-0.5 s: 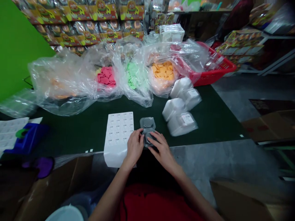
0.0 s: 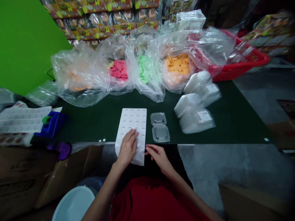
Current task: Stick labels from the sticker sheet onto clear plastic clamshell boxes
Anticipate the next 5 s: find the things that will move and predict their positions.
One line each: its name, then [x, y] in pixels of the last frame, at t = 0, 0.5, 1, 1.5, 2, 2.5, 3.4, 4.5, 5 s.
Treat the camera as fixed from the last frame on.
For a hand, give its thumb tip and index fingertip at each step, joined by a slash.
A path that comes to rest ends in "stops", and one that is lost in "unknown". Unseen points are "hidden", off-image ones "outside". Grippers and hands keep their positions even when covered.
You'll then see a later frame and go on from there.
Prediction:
clear plastic clamshell box: [159, 127] [159, 127] [159, 127] [159, 127] [160, 126] [160, 126] [160, 127] [191, 113] [193, 113]
white sticker sheet: [132, 134] [131, 131] [127, 133] [125, 130] [125, 130] [125, 130] [125, 130] [125, 130] [129, 133]
small white label: hidden hidden [126, 129] [150, 144] [156, 129] [162, 132] [162, 133] hidden [204, 117]
left hand: [136, 140]/[140, 134] [139, 146]/[140, 147] [124, 127]/[125, 128] [146, 143]/[146, 137] [152, 126]/[151, 128] [159, 128]/[152, 118] [149, 129]/[147, 122] [142, 132]/[143, 129] [130, 143]/[133, 134]
right hand: [146, 148]/[144, 146] [141, 148]/[139, 151] [139, 142]/[141, 139] [150, 144]/[151, 147] [170, 137]/[167, 129] [175, 133]/[172, 129] [158, 136]/[164, 124] [190, 120]/[197, 105] [138, 153]/[136, 150]

